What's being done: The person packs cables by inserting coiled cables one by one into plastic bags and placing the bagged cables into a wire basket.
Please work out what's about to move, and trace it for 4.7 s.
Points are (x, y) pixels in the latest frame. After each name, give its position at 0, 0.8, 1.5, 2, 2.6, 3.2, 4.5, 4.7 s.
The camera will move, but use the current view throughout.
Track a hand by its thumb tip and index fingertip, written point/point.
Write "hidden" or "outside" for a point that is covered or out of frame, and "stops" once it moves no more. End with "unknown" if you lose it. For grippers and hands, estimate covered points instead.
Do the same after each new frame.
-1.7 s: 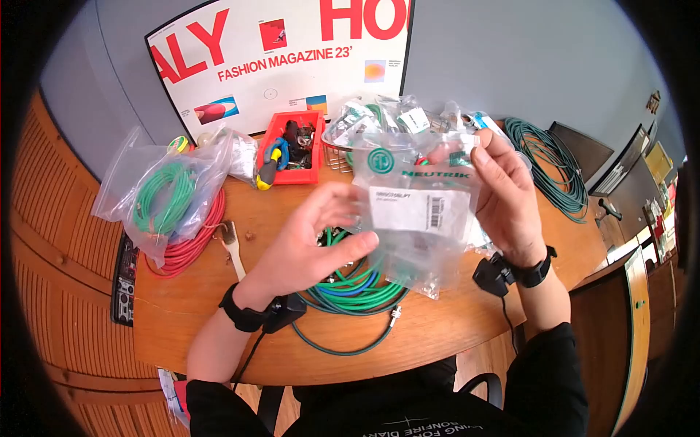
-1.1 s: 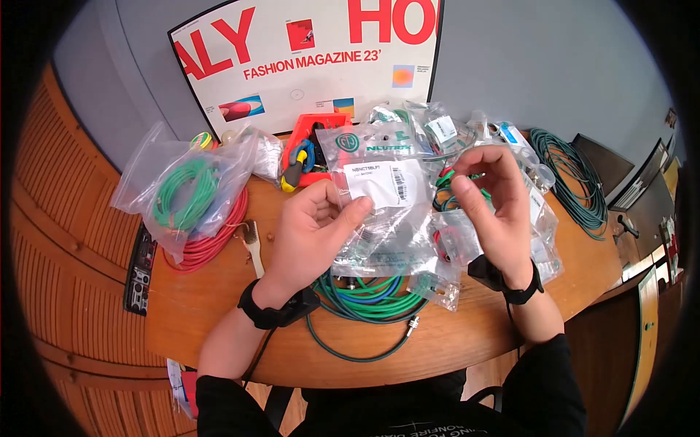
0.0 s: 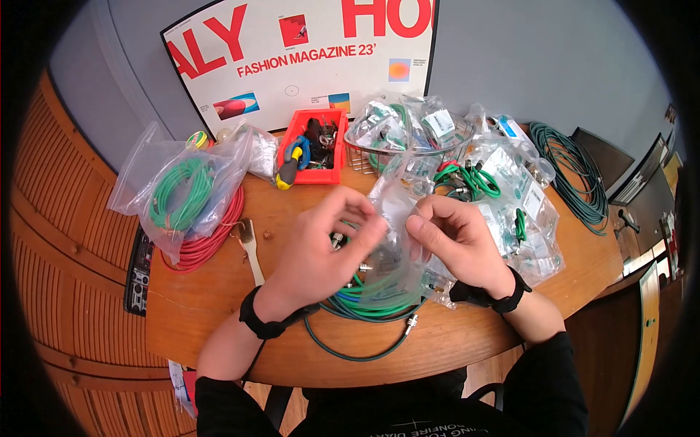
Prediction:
clear Neutrik plastic bag: (394, 227) (391, 214) (396, 219) (376, 201) (378, 204) (378, 221) (404, 121) (404, 121)
small green coiled cable: (521, 225) (521, 225) (470, 278) (410, 232) (426, 218) (413, 231) (404, 133) (404, 133)
left hand: (381, 225)/(372, 214) (354, 210)/(349, 207) (373, 231)/(360, 230) (384, 241)/(378, 240) (377, 226)/(369, 222) (349, 193)/(347, 173) (315, 178)/(321, 167) (328, 186)/(332, 176)
right hand: (409, 229)/(415, 238) (503, 203)/(510, 202) (494, 270)/(491, 270) (426, 240)/(420, 236) (442, 245)/(437, 234) (435, 245)/(426, 234) (459, 121)/(466, 114) (511, 164)/(510, 160)

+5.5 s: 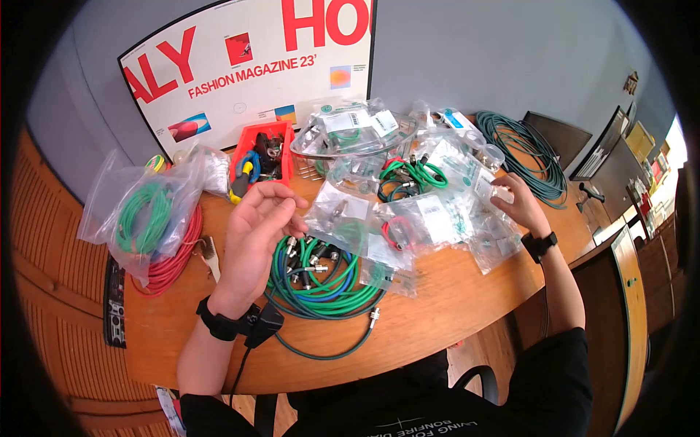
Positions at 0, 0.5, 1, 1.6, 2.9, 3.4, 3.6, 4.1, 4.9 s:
clear Neutrik plastic bag: (494, 244) (488, 241) (475, 240) (361, 233) (337, 204) (348, 215) (347, 215) (336, 245) (346, 249)
larger green coiled cable: (427, 175) (427, 175) (427, 175) hidden (391, 188) (387, 200) (385, 206) (357, 238) (346, 247)
left hand: (287, 202)/(292, 193) (285, 201)/(291, 195) (316, 225)/(323, 204) (312, 217)/(320, 228) (307, 215)/(299, 200) (323, 235)/(306, 211) (329, 230)/(308, 197) (312, 214)/(345, 206) (337, 235)/(346, 218)
right hand: (495, 201)/(498, 188) (477, 250)/(488, 217) (492, 226)/(492, 220) (437, 191)/(427, 190) (410, 198)/(406, 194) (406, 214)/(399, 206) (401, 225)/(398, 213) (382, 242)/(375, 221) (378, 228)/(389, 218)

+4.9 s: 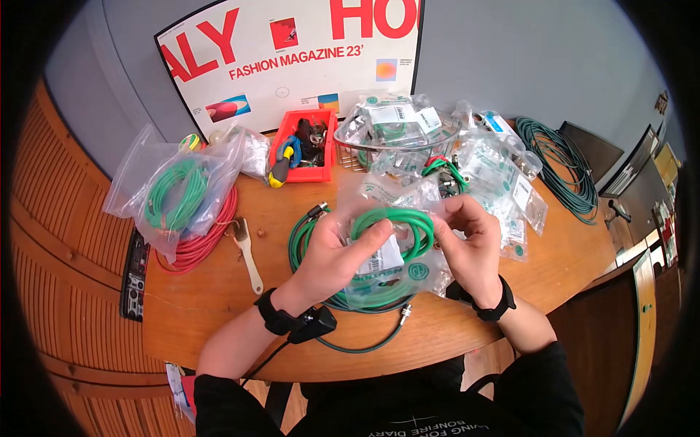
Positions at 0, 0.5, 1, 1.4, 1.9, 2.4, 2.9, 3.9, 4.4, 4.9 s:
clear Neutrik plastic bag: (392, 243) (389, 248) (394, 254) (387, 252) (380, 258) (385, 264) (379, 252) (387, 245) (379, 247) (386, 250)
larger green coiled cable: (392, 240) (391, 239) (394, 256) (388, 252) (381, 258) (386, 264) (379, 241) (382, 238) (376, 249) (383, 252)
left hand: (387, 227)/(395, 212) (387, 232)/(393, 210) (398, 246)/(402, 221) (391, 230)/(394, 219) (388, 242)/(388, 221) (395, 250)/(390, 231) (375, 217)/(379, 203) (386, 227)/(378, 214) (386, 237)/(383, 228) (394, 235)/(389, 219)
right hand: (425, 225)/(437, 215) (434, 204)/(446, 197) (420, 229)/(426, 218) (432, 221)/(430, 217) (427, 245)/(421, 239) (421, 244)/(422, 239) (417, 233)/(436, 211) (427, 223)/(427, 197) (416, 233)/(416, 220) (422, 233)/(432, 225)

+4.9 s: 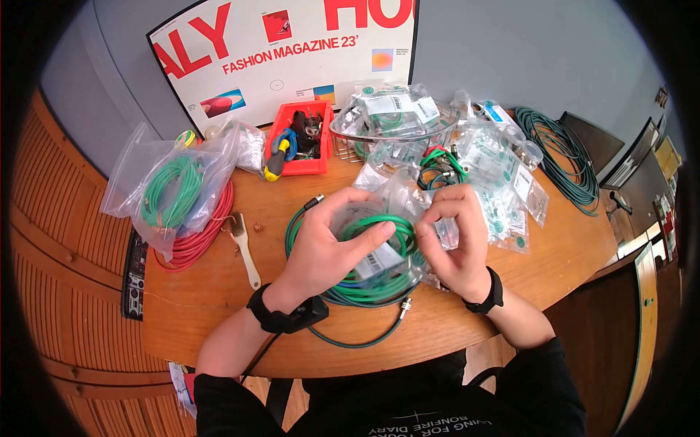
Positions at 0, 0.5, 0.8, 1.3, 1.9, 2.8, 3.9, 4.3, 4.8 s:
clear Neutrik plastic bag: (383, 243) (378, 246) (386, 248) (372, 240) (366, 230) (401, 221) (388, 193) (391, 211) (383, 223)
larger green coiled cable: (380, 245) (375, 259) (381, 263) (363, 238) (348, 217) (389, 206) (379, 189) (382, 201) (384, 215)
left hand: (391, 227)/(385, 211) (341, 199)/(353, 194) (386, 224)/(373, 211) (377, 215)/(356, 198) (327, 183)/(322, 181) (330, 180)/(341, 177) (308, 170)/(315, 170) (337, 181)/(336, 174) (365, 209)/(352, 180)
right hand: (420, 225)/(430, 216) (410, 239)/(420, 229) (410, 233)/(423, 224) (405, 239)/(414, 234) (408, 233)/(397, 236) (455, 201)/(444, 189) (446, 197)/(441, 194) (438, 200)/(431, 202) (420, 223)/(413, 180)

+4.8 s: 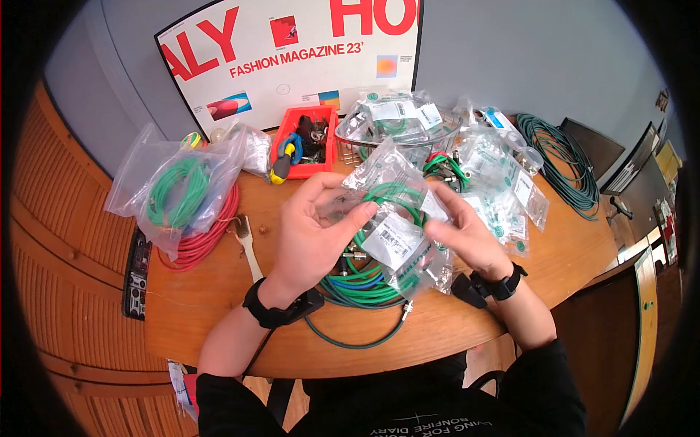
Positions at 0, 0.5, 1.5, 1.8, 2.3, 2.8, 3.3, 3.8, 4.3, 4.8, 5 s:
clear Neutrik plastic bag: (390, 224) (425, 100) (430, 122) stops
larger green coiled cable: (392, 216) (421, 96) (429, 120) stops
clear Neutrik plastic bag: (512, 182) (513, 183) (514, 183) (501, 157) (390, 202) (400, 245) (396, 222) (387, 232) (402, 237) (393, 214) (395, 212)
small green coiled cable: (450, 169) (450, 169) (450, 169) (450, 169) (450, 169) (450, 169) (450, 169) (466, 160) (416, 293) (415, 265) (416, 258)
left hand: (371, 211)/(358, 184) (323, 178)/(321, 162) unknown
right hand: (424, 225)/(417, 184) (444, 103)/(457, 103) (532, 196)/(541, 191) (528, 178)/(535, 181) (444, 224)/(446, 213) (406, 273)/(410, 246) (432, 231)/(427, 226) (475, 161)/(478, 158) (435, 286)/(421, 281) (426, 264)/(424, 256) (429, 259)/(422, 251)

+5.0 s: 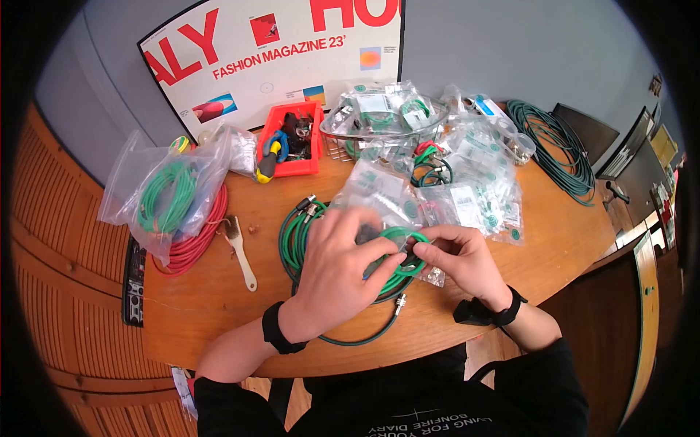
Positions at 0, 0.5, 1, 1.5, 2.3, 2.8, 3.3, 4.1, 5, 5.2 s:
clear Neutrik plastic bag: (377, 205) (384, 211) (392, 224) (385, 215) (388, 87) (389, 95) stops
small green coiled cable: (402, 251) (414, 242) (407, 226) (388, 220) (383, 86) (389, 92) stops
small black coiled cable: (434, 173) (434, 173) (434, 173) (434, 173) (434, 173) (444, 176) (494, 175) (401, 237) (393, 250) hidden
clear Neutrik plastic bag: hidden hidden hidden hidden hidden (498, 158) (498, 158) (484, 160) (446, 190) (396, 192)
left hand: (391, 260)/(382, 259) (350, 203)/(343, 186) (381, 220)/(388, 197) (378, 224)/(378, 195) (351, 207)/(359, 193) (376, 228)/(378, 213) (393, 232)/(394, 215) (395, 232)/(389, 229) (432, 241)/(422, 219) (396, 217)/(394, 218)
right hand: (418, 252)/(411, 244) (431, 240)/(421, 230) (430, 227)/(427, 216) (427, 235)/(426, 233) (426, 98)/(431, 108) (443, 173)/(449, 168) (477, 141)/(477, 134) (496, 168)/(503, 178) (450, 225)/(476, 211) (415, 251)/(440, 241)

